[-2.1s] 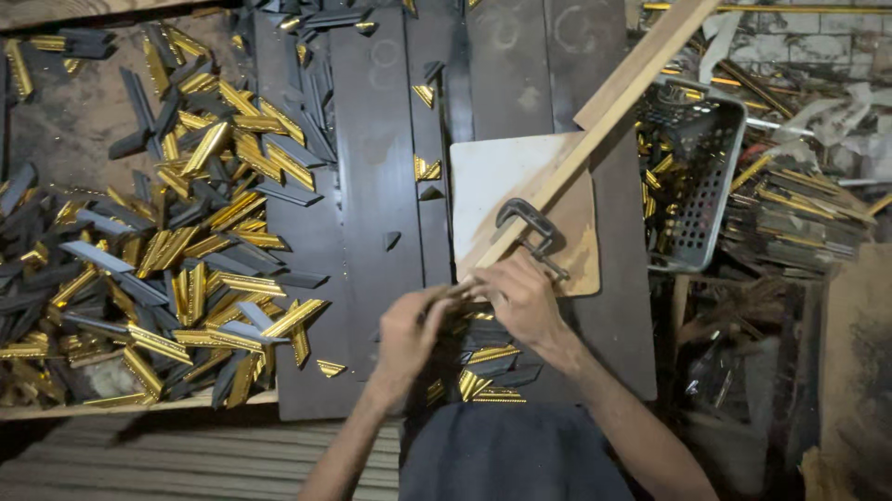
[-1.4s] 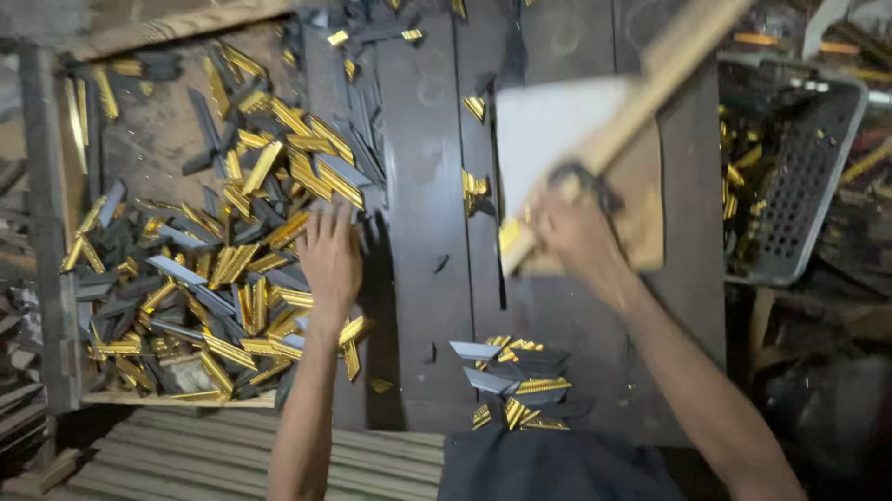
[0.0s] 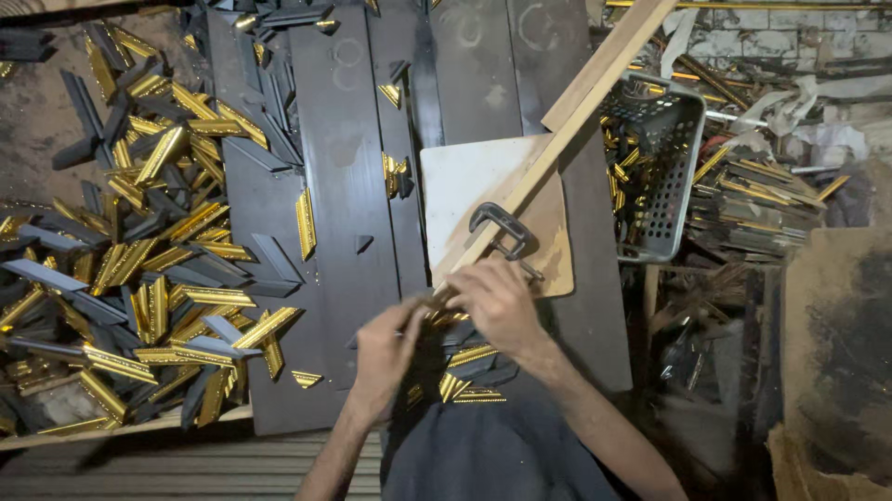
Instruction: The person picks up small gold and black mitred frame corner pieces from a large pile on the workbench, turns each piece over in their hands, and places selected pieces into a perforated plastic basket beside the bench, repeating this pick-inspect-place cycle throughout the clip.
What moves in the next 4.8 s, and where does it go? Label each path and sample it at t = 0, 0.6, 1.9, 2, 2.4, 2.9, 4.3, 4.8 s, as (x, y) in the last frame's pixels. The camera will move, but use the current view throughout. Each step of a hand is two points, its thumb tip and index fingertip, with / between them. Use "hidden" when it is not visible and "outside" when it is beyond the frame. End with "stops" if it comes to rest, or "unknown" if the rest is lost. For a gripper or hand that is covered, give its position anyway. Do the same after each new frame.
wooden mitre sled with C-clamp: (499, 224) (484, 134) (495, 219) (495, 219) (487, 158) (496, 218) (491, 189) (498, 224)
gold and black mitred piece: (435, 296) (427, 181) hidden hidden hidden hidden hidden hidden
gold and black mitred piece: (305, 223) (305, 221) (425, 302) (425, 278) (419, 216) (439, 276) hidden hidden
gold and black mitred piece: (219, 296) (219, 296) (219, 296) (219, 296) (219, 296) (219, 296) (219, 296) (259, 284)
left hand: (418, 309)/(413, 292) (323, 247)/(305, 241) (410, 319)/(400, 299) (411, 299)/(405, 286) (376, 290)/(372, 273) (278, 300)/(277, 284) (277, 310)/(268, 272) (243, 284)/(252, 267)
right hand: (454, 297)/(454, 278) (446, 184)/(430, 170) (466, 302)/(466, 283) (475, 287)/(479, 270) (460, 213)/(444, 200) (464, 277)/(447, 264) (464, 242)/(439, 225) (459, 350)/(450, 332)

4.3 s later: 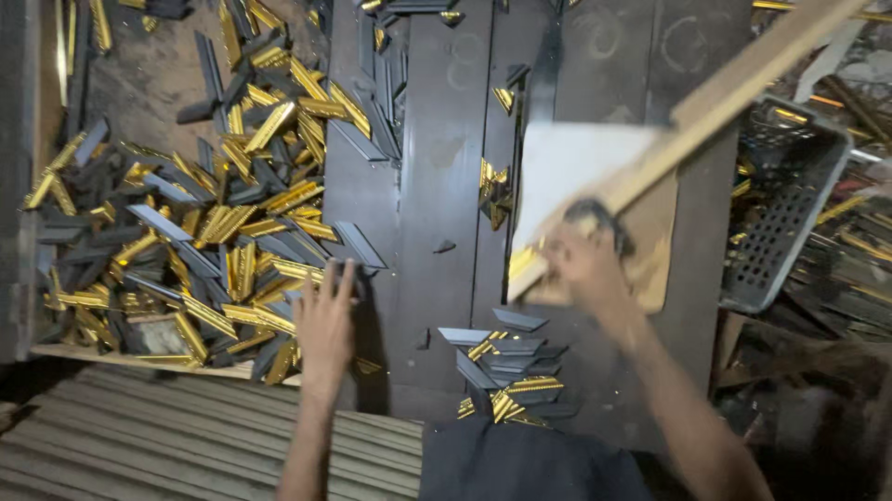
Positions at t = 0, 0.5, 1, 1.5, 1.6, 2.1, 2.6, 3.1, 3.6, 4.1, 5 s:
wooden mitre sled with C-clamp: (594, 217) (594, 255) (594, 255) (593, 252) (593, 212) (594, 251) (595, 255) (595, 255) (595, 255) (595, 255) (598, 238)
gold and black mitred piece: (297, 271) (345, 268) (491, 337) (518, 294) (514, 259) (522, 298) hidden hidden hidden hidden hidden
gold and black mitred piece: (360, 245) (360, 245) (360, 245) (360, 245) (360, 245) (384, 249) (453, 269) (420, 53) (481, 186) (466, 275) (524, 276)
left hand: (356, 294)/(355, 258) (333, 267)/(341, 250) (480, 341)/(474, 328) (499, 307)/(493, 302) (460, 294)/(454, 297) (368, 241)/(375, 223) (443, 274)/(440, 257) (422, 55)/(408, 54) (477, 189)/(465, 172) (449, 284)/(443, 255) (455, 332)/(451, 311)
right hand: (549, 262)/(528, 242) (523, 371)/(518, 352) (526, 337)/(525, 321) (554, 297)/(530, 273) (545, 257)/(529, 240) (546, 301)/(529, 284) (560, 354)/(566, 335) (596, 366)/(602, 360) (595, 359)/(598, 350) (592, 368)/(595, 362) (538, 287)/(525, 245)

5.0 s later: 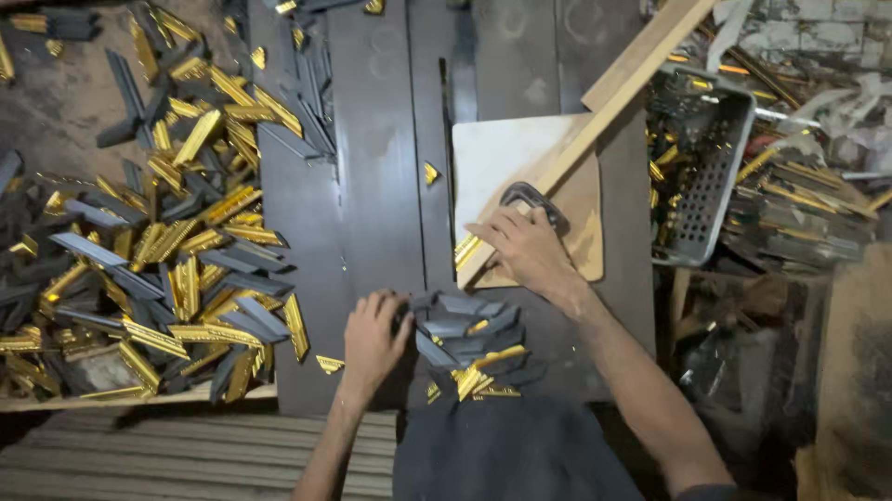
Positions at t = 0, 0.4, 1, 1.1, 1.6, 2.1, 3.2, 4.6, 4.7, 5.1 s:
handful of gold and black pieces: (467, 334) (467, 334) (486, 342) (484, 332) (480, 321) (539, 307) (486, 336) (443, 314) (450, 313) (475, 309)
left hand: (410, 315)/(404, 295) (394, 322)/(384, 311) (471, 363)/(467, 299) (472, 353)/(465, 298) (477, 333)/(475, 304) (527, 316)/(521, 279) (467, 323)/(461, 298) (452, 304)/(469, 288) (459, 307)/(470, 287) (484, 323)/(475, 292)
right hand: (485, 260)/(466, 221) (457, 312)/(456, 303) (556, 333)/(555, 324) (556, 336)/(556, 326) (543, 346)/(544, 337) (597, 354)/(608, 346) (556, 346)/(577, 309) unknown

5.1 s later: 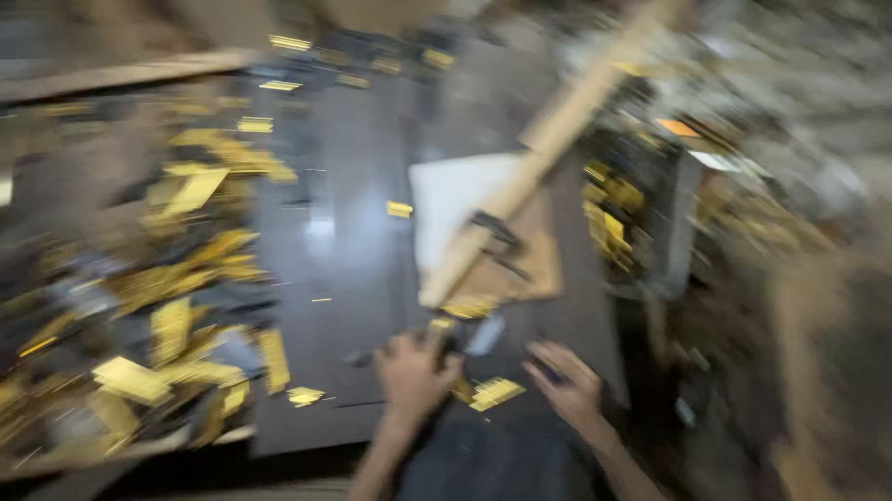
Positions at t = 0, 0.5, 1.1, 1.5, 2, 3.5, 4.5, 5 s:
handful of gold and black pieces: (440, 338) (412, 351) (368, 373) (365, 370) (366, 373) (370, 371) (649, 228) hidden
small bunch of gold and black pieces: (548, 370) (677, 306) hidden hidden hidden hidden hidden hidden
bunch of gold and black pieces: hidden (458, 373) (466, 363) (468, 357) (472, 363) (501, 419) hidden hidden
left hand: (454, 357)/(444, 327) (422, 359)/(410, 336) (373, 370)/(355, 359) (370, 368)/(353, 357) (372, 373)/(356, 363) (376, 359)/(354, 341) (663, 212)/(626, 200) (585, 342)/(600, 319)
right hand: (527, 364)/(535, 346) (652, 281)/(682, 266) (493, 360)/(475, 340) (486, 342)/(481, 327) (479, 346)/(486, 322) (509, 431)/(488, 404) (708, 295)/(741, 280) (689, 303)/(667, 296)

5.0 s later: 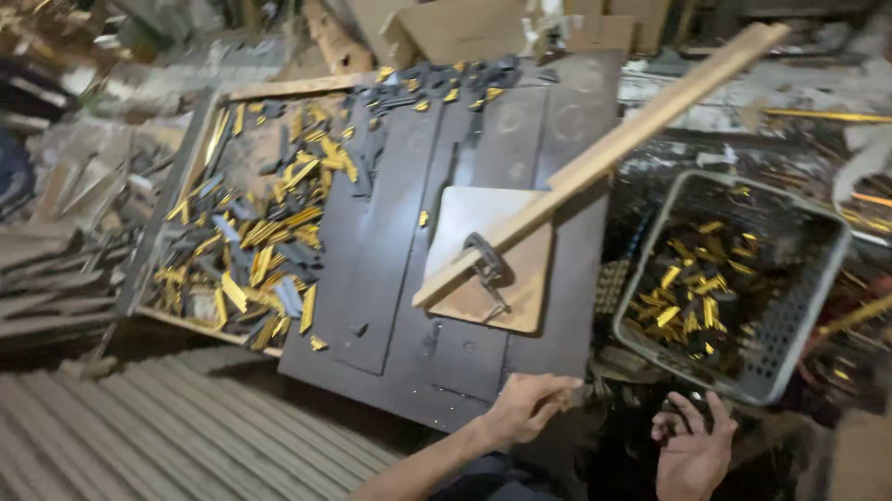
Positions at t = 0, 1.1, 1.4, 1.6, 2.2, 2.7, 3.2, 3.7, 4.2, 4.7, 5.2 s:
wooden mitre sled with C-clamp: (486, 256) (499, 259) (508, 265) (514, 271) (495, 256) (485, 289) (487, 294) (495, 299) (490, 293) stops
gold and black mitred piece: hidden hidden hidden hidden (342, 237) (371, 235) (412, 242) (374, 163) (350, 299) (395, 309) (432, 317)
left hand: (560, 401)/(579, 382) (279, 149)/(276, 134) (337, 119)/(333, 102) (351, 139)/(355, 120) (336, 220)/(340, 214) (371, 256)/(377, 244) (401, 237)/(411, 216) (365, 161)/(369, 146) (347, 308)/(354, 307) (385, 323)/(393, 316) (413, 325)/(420, 316)
right hand: (726, 409)/(708, 393) (524, 263)/(545, 255) (530, 274)/(548, 265) (533, 279)/(553, 273) (515, 259)/(535, 242) (493, 295)/(516, 277) (493, 300)/(515, 283) (496, 310)/(519, 294) (470, 313)/(496, 290) (349, 457)/(317, 419) (363, 409)/(369, 376)

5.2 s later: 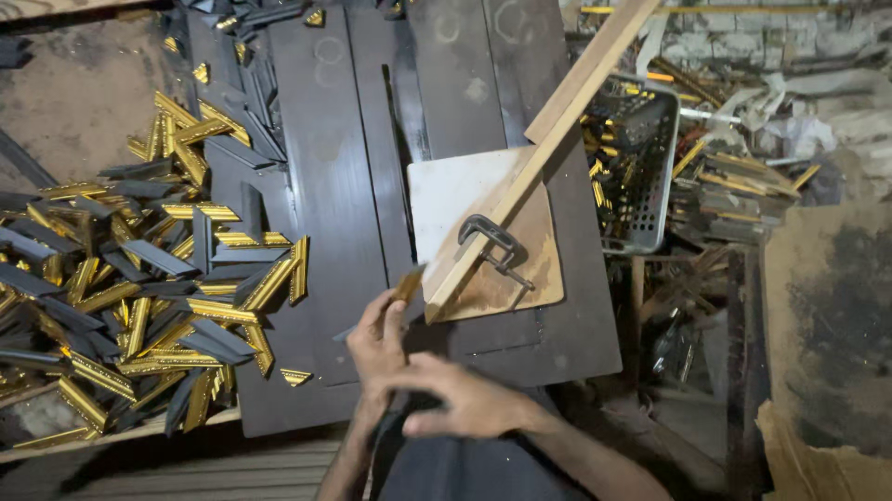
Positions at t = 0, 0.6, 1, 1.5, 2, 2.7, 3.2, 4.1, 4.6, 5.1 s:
wooden mitre sled with C-clamp: (485, 234) (478, 200) (483, 237) (484, 232) (483, 239) (482, 225) stops
gold and black mitred piece: (408, 285) (421, 260) (432, 294) hidden hidden hidden hidden hidden hidden hidden
gold and black mitred piece: (298, 269) (298, 269) (300, 267) (342, 279) (437, 285) (429, 285) hidden hidden hidden hidden
cluster of mostly black pieces: hidden hidden hidden hidden hidden hidden (252, 12) (252, 12) (259, 41) (279, 188)
left hand: (397, 302)/(395, 290) (377, 281)/(373, 276) (307, 279)/(295, 286) (343, 295)/(330, 282) (425, 300)/(417, 291) (405, 383)/(419, 365) (422, 366)/(415, 361) (240, 118)/(208, 87) (280, 48)/(265, 24) (286, 192)/(279, 169)
right hand: (419, 424)/(387, 383) (447, 244)/(436, 229) (458, 287)/(432, 265) (448, 361)/(439, 347) (477, 305)/(468, 288) (460, 279)/(423, 254) (467, 321)/(469, 307) (459, 355)/(465, 355) (459, 355)/(465, 356) (456, 339)/(463, 340)

